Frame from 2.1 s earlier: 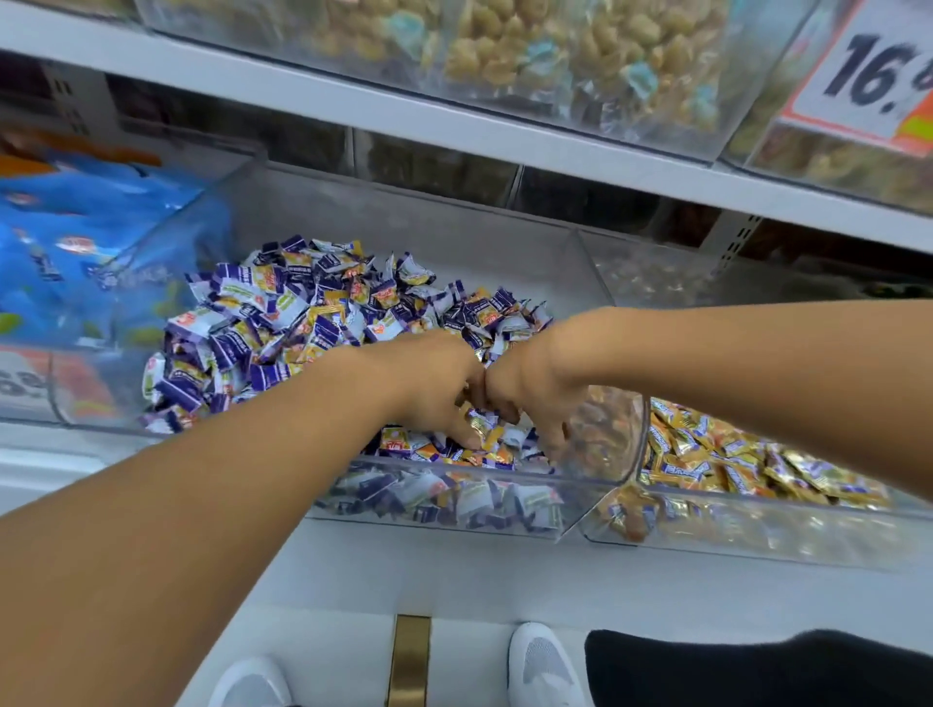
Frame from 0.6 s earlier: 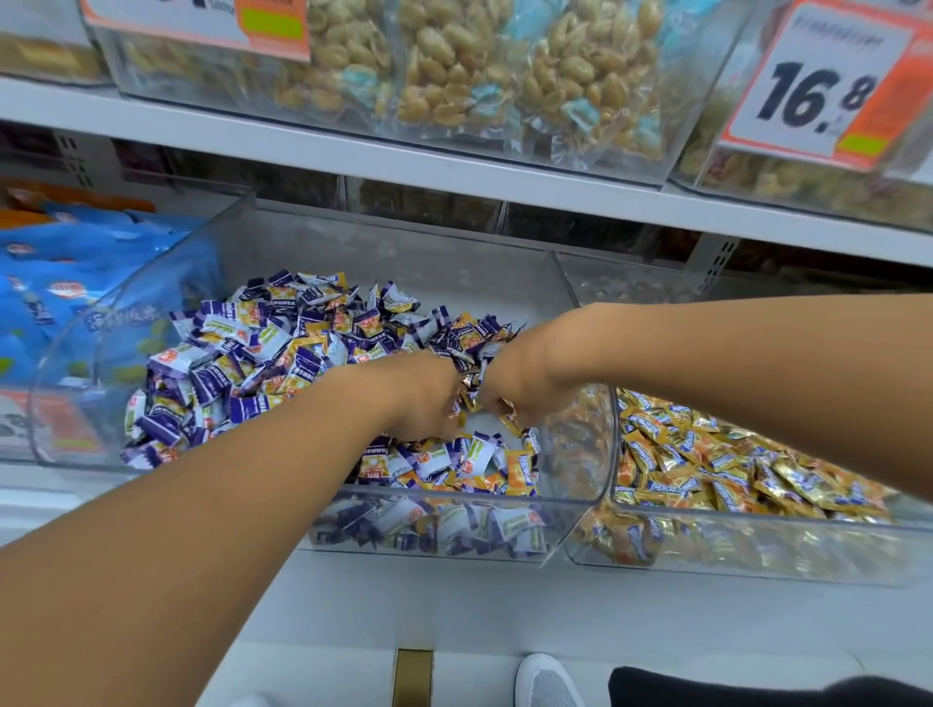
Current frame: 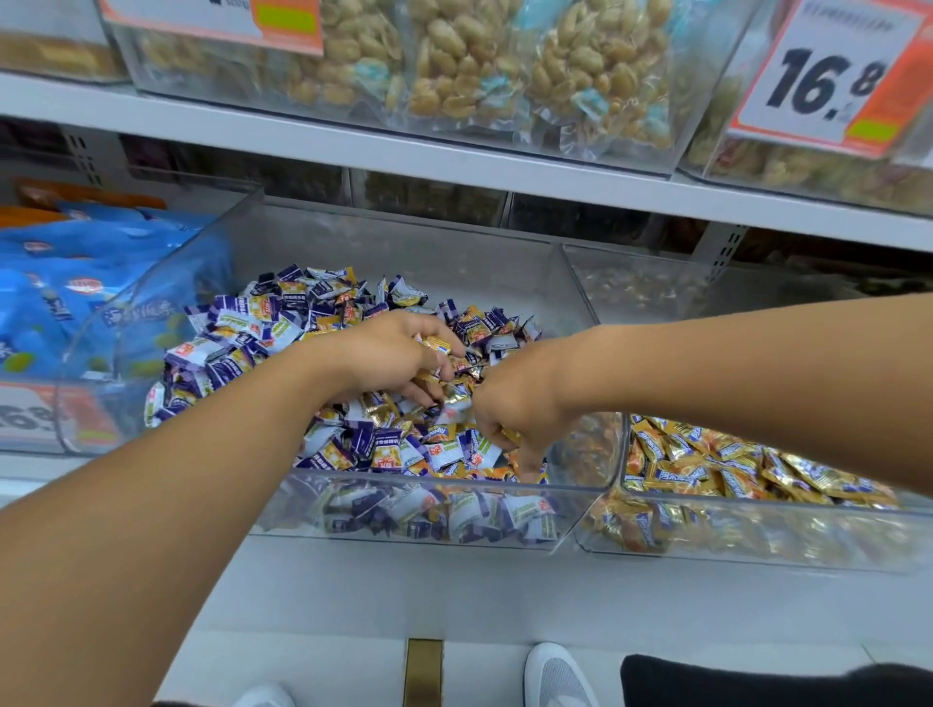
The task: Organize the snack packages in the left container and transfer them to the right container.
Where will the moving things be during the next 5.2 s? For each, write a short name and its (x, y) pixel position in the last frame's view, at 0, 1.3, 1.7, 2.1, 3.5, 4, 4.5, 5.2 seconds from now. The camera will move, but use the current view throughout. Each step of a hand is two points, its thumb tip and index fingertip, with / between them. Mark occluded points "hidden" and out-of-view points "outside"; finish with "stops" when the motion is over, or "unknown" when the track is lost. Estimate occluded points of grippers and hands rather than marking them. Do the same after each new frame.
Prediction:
handful of gold-wrapped snacks: (509, 434) hidden hidden hidden (788, 371) hidden hidden hidden
handful of gold-wrapped snacks: (434, 347) hidden (402, 354) (393, 346) hidden hidden hidden hidden
left hand: (443, 355)/(461, 354) (441, 433)/(452, 407) (422, 373)/(432, 366) (415, 352)/(419, 362) (717, 312)/(731, 294) (577, 325)/(582, 321) (451, 406)/(448, 404) (460, 490)/(460, 481)
right hand: (515, 481)/(517, 445) (496, 361)/(515, 356) (466, 398)/(484, 387) (441, 420)/(471, 400) (849, 309)/(745, 345) (747, 319)/(735, 334) (504, 459)/(502, 437) (501, 407)/(480, 404)

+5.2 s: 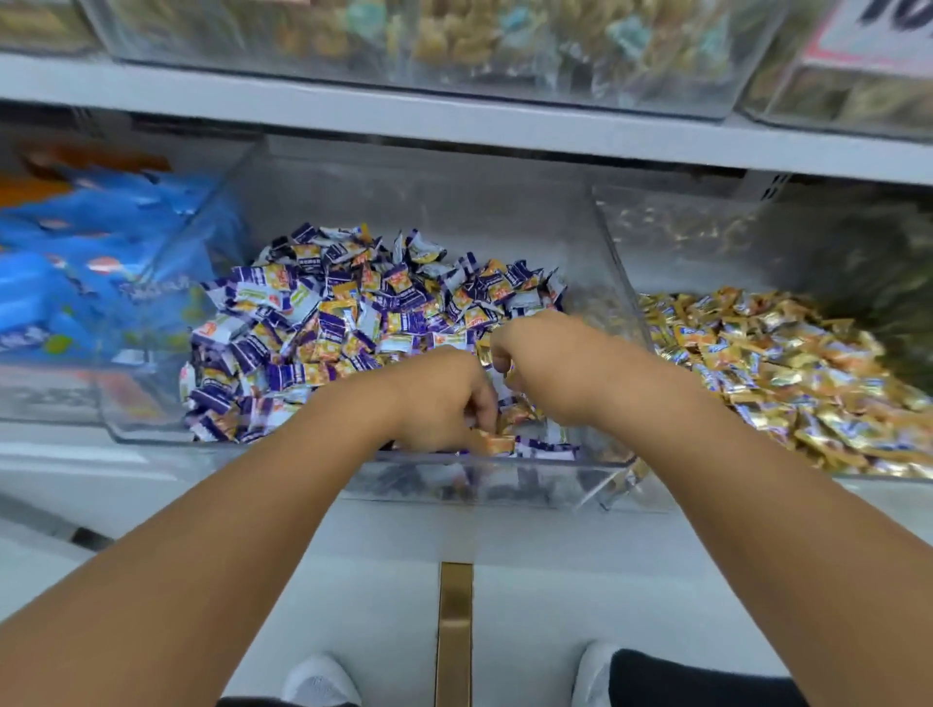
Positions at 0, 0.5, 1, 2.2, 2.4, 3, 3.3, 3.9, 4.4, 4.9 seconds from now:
handful of gold-wrapped snacks: (496, 442) (470, 411) (444, 380) (445, 350) (422, 320) (400, 332) (396, 339) (446, 319) (439, 309) (432, 321)
handful of gold-wrapped snacks: (487, 353) hidden hidden hidden hidden hidden hidden hidden hidden (461, 359)
purple and white snack packet: hidden hidden hidden hidden hidden hidden hidden (502, 320) (525, 300) hidden
left hand: (488, 451)/(487, 442) (425, 358)/(413, 341) (432, 358)/(449, 374) (481, 379)/(464, 372) (441, 331)/(417, 322) (436, 338)/(431, 356) (437, 364)/(411, 364) (503, 332)/(478, 347) (463, 320)/(433, 325) (450, 332)/(424, 338)
right hand: (527, 371)/(506, 367) (529, 414)/(515, 409) (520, 419)/(506, 419) (512, 409)/(524, 404) (482, 377)/(522, 381) (512, 385)/(505, 376) (476, 455)/(464, 419) (504, 338)/(515, 316) (533, 306)/(550, 289) (470, 375)/(503, 367)

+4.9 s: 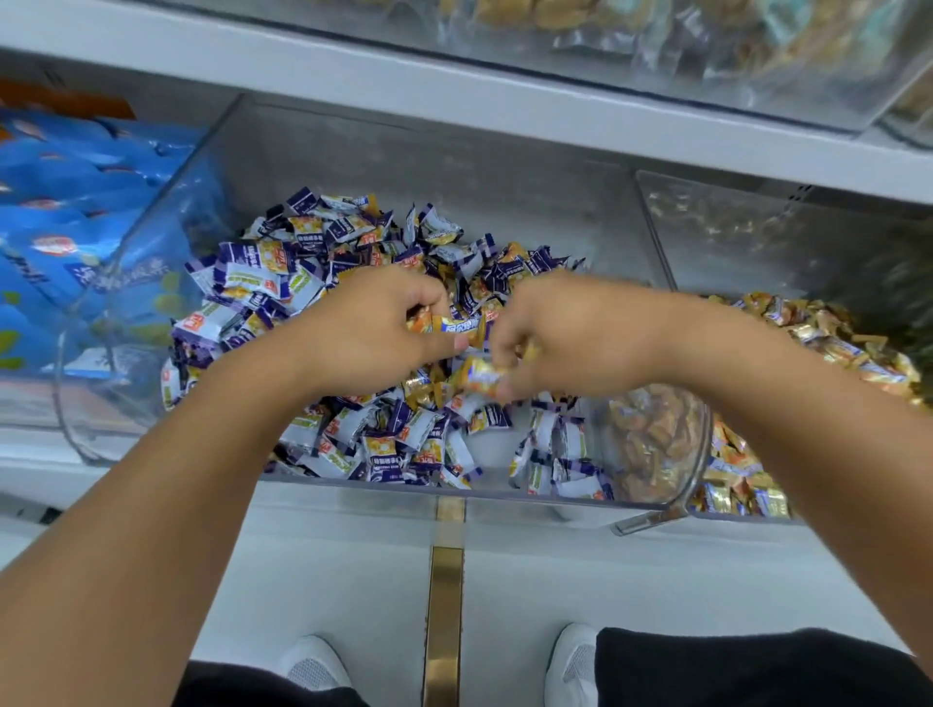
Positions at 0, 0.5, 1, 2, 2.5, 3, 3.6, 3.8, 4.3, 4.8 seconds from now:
handful of gold-wrapped snacks: (448, 325) (799, 269) hidden hidden hidden hidden hidden hidden hidden hidden
handful of gold-wrapped snacks: (481, 375) (804, 352) hidden hidden hidden hidden hidden hidden hidden hidden
handful of gold-wrapped snacks: hidden hidden hidden hidden (427, 298) (413, 291) (398, 282) (401, 275) (438, 278) hidden
left hand: (468, 339)/(437, 345) (812, 283)/(778, 282) (826, 375)/(845, 297) (384, 389)/(411, 341) (443, 324)/(438, 276) (344, 262)/(379, 260) (380, 230)/(436, 254) (396, 219)/(438, 255) (456, 285)/(484, 278) (405, 256)/(429, 300)
right hand: (491, 393)/(530, 387) (762, 309)/(770, 321) outside/(879, 267) (438, 394)/(477, 383) (428, 293)/(442, 293) (448, 367)/(467, 378) (463, 259)/(442, 214) (543, 311)/(548, 318) (497, 355)/(515, 308) (457, 374)/(472, 298)

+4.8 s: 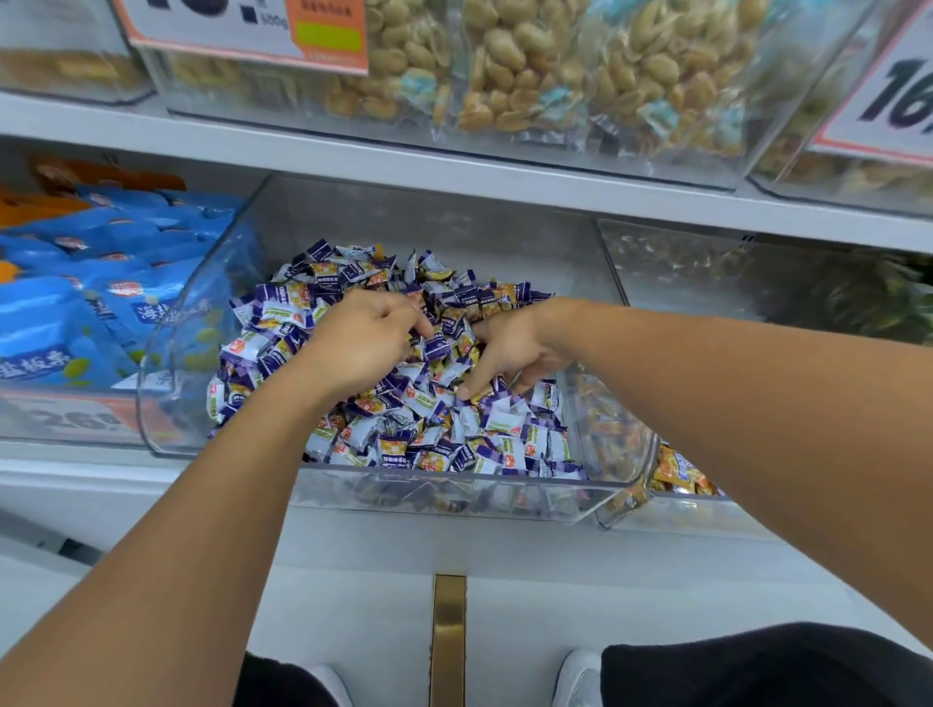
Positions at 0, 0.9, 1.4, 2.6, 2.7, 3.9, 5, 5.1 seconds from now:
handful of gold-wrapped snacks: hidden hidden (403, 331) (418, 362) (424, 343) hidden hidden hidden
handful of gold-wrapped snacks: hidden (500, 336) (534, 322) (470, 407) (478, 363) hidden hidden hidden
left hand: (414, 299)/(433, 335) (480, 321)/(475, 349) (453, 350)/(429, 363) (454, 372)/(414, 391) (457, 353)/(435, 379) (500, 380)/(496, 353) (485, 369)/(475, 336) (492, 350)/(490, 337)
right hand: (458, 400)/(470, 337) (482, 329)/(471, 327) (506, 332)/(493, 336) (470, 426)/(491, 432) (484, 383)/(513, 392) (571, 369)/(558, 384) (494, 380)/(463, 326) (493, 380)/(465, 310)

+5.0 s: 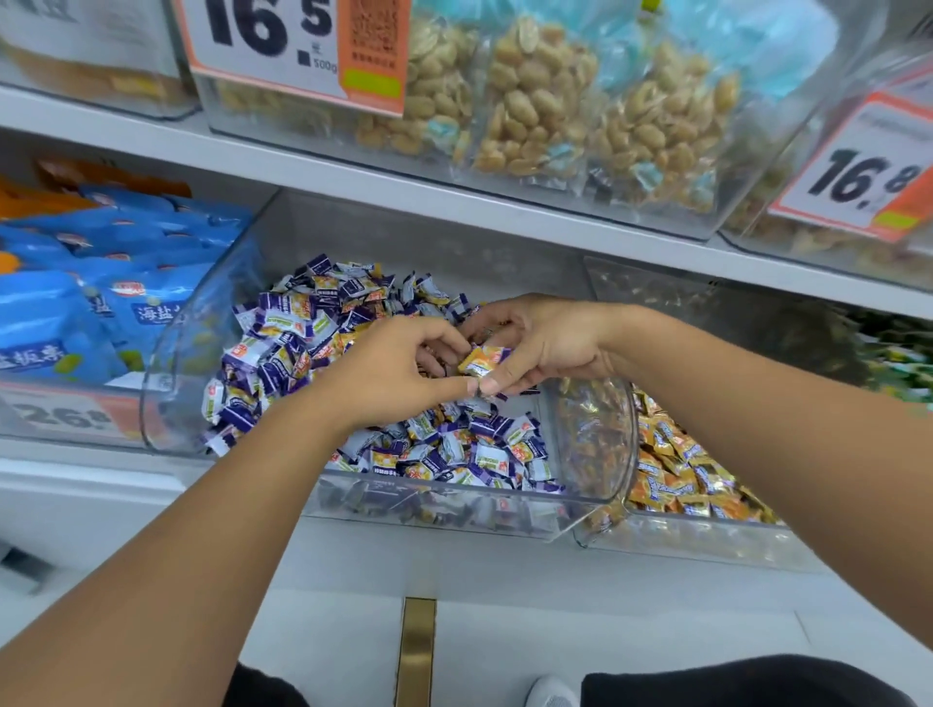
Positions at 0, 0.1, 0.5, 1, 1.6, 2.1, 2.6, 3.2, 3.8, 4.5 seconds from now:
handful of gold-wrapped snacks: (483, 360) (486, 362) (420, 325) (423, 345) (427, 350) (418, 347) (421, 354) (425, 362) (433, 408) (435, 359)
left hand: (479, 383)/(471, 352) (487, 366)/(485, 354) (437, 340)/(433, 338) (434, 354)/(451, 348) (435, 361)/(455, 355) (426, 357)/(446, 349) (432, 350)/(433, 358) (446, 394)/(451, 356) (459, 458)/(452, 415) (432, 355)/(413, 360)
right hand: (486, 394)/(458, 342) (487, 394)/(461, 328) (526, 307)/(528, 313) (462, 303)/(483, 331) (455, 309)/(485, 317) (454, 288)/(438, 355) (530, 368)/(521, 358) (507, 332)/(497, 349) (486, 355)/(488, 376) (510, 403)/(506, 381)

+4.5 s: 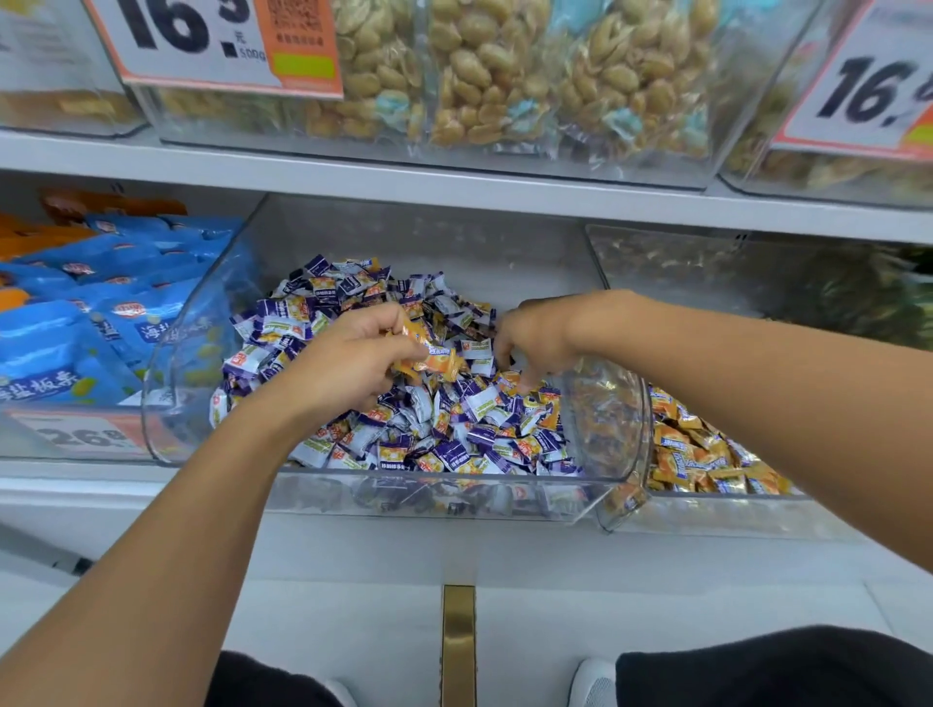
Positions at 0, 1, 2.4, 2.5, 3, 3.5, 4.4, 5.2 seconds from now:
handful of gold-wrapped snacks: (427, 351) (433, 346) (599, 340) (657, 341) (715, 334) hidden hidden hidden
handful of gold-wrapped snacks: hidden hidden (710, 327) (743, 344) (828, 366) (820, 365) hidden hidden
left hand: (423, 347)/(405, 354) (421, 341)/(444, 326) (611, 330)/(611, 322) (666, 332)/(668, 324) (710, 338)/(716, 318) (726, 331)/(758, 321) (465, 413)/(465, 374) (463, 368)/(462, 356)
right hand: (515, 388)/(511, 366) (508, 360)/(541, 345) (704, 334)/(699, 334) (729, 349)/(739, 351) (809, 368)/(784, 348) (930, 301)/(792, 332) (549, 431)/(539, 382) (542, 386)/(536, 378)

